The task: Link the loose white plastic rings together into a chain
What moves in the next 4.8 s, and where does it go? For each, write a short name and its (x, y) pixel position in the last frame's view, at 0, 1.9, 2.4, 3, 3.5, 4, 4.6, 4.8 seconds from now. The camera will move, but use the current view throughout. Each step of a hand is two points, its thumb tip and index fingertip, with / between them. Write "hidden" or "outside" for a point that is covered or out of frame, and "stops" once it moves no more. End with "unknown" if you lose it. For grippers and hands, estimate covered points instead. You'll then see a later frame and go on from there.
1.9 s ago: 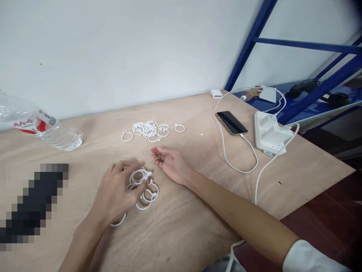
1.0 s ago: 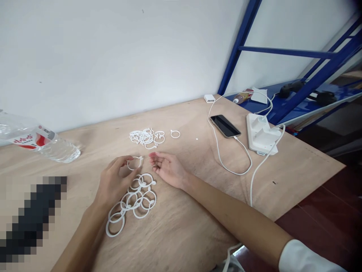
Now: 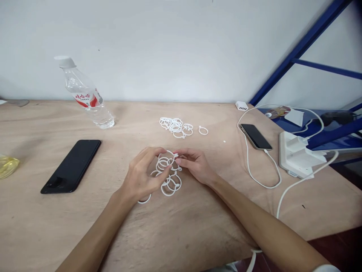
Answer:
white plastic ring: (166, 158) (168, 159) (155, 143) (168, 159) (168, 160) hidden hidden hidden
white plastic ring: (179, 134) (179, 134) (179, 134) (179, 134) (180, 134) (175, 146) (165, 161) (163, 160)
left hand: (167, 164)/(167, 153) outside unknown
right hand: (176, 161)/(173, 154) (175, 157)/(173, 157) (163, 141)/(161, 143) (173, 159)/(172, 159) (186, 146)/(183, 147) (186, 145)/(184, 142) (173, 158)/(168, 154) (173, 158)/(168, 154)

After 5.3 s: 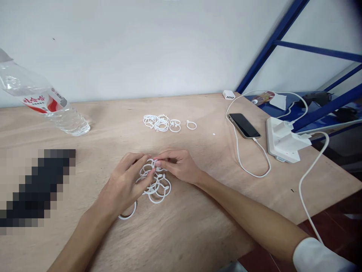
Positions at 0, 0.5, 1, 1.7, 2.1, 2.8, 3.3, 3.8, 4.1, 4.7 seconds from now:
white plastic ring: hidden hidden (164, 126) (167, 125) (159, 152) (151, 159) (151, 161) (146, 168) stops
left hand: (152, 170)/(154, 158) (153, 146)/(150, 138) (162, 129)/(163, 129) (163, 130)/(162, 129) (161, 163)/(155, 158) (154, 166)/(150, 164) (152, 167)/(153, 153) (149, 172)/(151, 162) stops
right hand: (154, 163)/(151, 162) (153, 166)/(152, 168) (153, 168)/(153, 164) (159, 156)/(158, 155) (168, 146)/(162, 142) (161, 152)/(158, 153) (159, 156)/(152, 151) (153, 167)/(147, 164) (152, 170)/(150, 167) (153, 171)/(153, 174)

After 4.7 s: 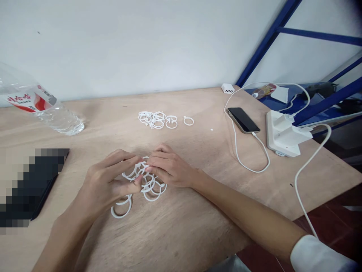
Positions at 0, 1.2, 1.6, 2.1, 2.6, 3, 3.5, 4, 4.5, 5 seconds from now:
white plastic ring: hidden (159, 123) (157, 125) (155, 153) (147, 158) (146, 161) (141, 165) (142, 167) (142, 168) hidden
left hand: (140, 173)/(143, 163) (163, 127)/(162, 128) (161, 127)/(161, 126) (146, 160)/(152, 158) (136, 165)/(144, 161) (151, 168)/(148, 149) (142, 169)/(146, 153) (144, 173)/(150, 159) (143, 174)/(149, 160) (143, 173)/(153, 161)
right hand: (146, 169)/(147, 172) (164, 138)/(165, 139) (165, 137)/(167, 137) (159, 143)/(151, 140) (152, 156)/(147, 150) (151, 158)/(147, 152) (147, 166)/(145, 163) (147, 171)/(151, 172) (149, 163)/(152, 165) (179, 134)/(181, 125)

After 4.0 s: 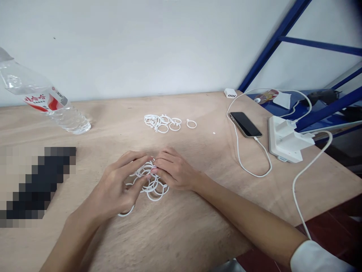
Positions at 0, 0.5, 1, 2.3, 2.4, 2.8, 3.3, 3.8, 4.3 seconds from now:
white plastic ring: (192, 124) (192, 124) (192, 124) (146, 163) (148, 163) (149, 165) (146, 162) stops
left hand: (149, 173)/(154, 160) (147, 174)/(153, 161) (147, 174)/(157, 162) (150, 167)/(150, 152) (150, 168)/(152, 154) (155, 176)/(164, 164) (153, 169)/(160, 160) (149, 166)/(156, 160) (149, 165)/(156, 159)
right hand: (152, 171)/(155, 173) (154, 164)/(156, 165) (182, 137)/(184, 128) (166, 145)/(166, 149) (171, 141)/(169, 143) (167, 144)/(166, 130) (166, 142)/(165, 131) (165, 144)/(164, 138) (168, 143)/(165, 132)

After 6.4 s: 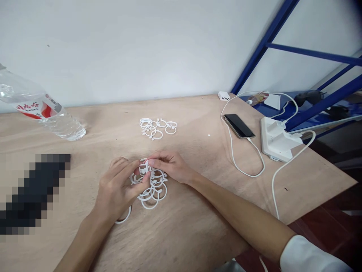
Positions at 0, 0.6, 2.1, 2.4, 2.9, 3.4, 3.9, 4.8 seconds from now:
white plastic ring: hidden hidden (161, 138) (166, 142) (154, 145) (141, 155) (143, 159) hidden
left hand: (146, 172)/(147, 166) (147, 173)/(149, 167) (149, 130)/(153, 128) (144, 131)/(146, 128) (161, 147)/(156, 133) (147, 160)/(137, 147) (145, 167)/(143, 156) (145, 171)/(149, 158)
right hand: (148, 162)/(144, 164) (147, 163)/(147, 166) (164, 151)/(157, 143) (165, 146)/(161, 145) (163, 144)/(159, 142) (149, 154)/(148, 153) (153, 150)/(150, 152) (168, 144)/(165, 134)

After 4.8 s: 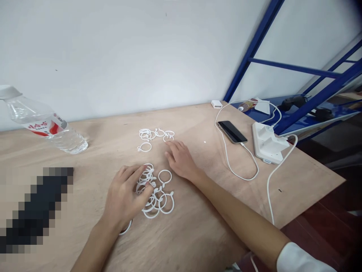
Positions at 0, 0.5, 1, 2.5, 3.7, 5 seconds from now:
white plastic ring: (169, 139) (172, 146) (178, 136) (144, 169) hidden hidden
white plastic ring: (145, 147) (145, 147) (145, 147) (145, 147) (144, 146) (155, 166)
left hand: (146, 180)/(149, 167) (144, 180)/(153, 172) (143, 176)/(149, 169) (151, 178)/(143, 155) (139, 149)/(137, 147) (153, 160)/(154, 161)
right hand: (167, 153)/(163, 144) (170, 151)/(167, 149) (181, 137)/(178, 139) (146, 167)/(142, 166) (158, 157)/(155, 158) (165, 151)/(162, 149)

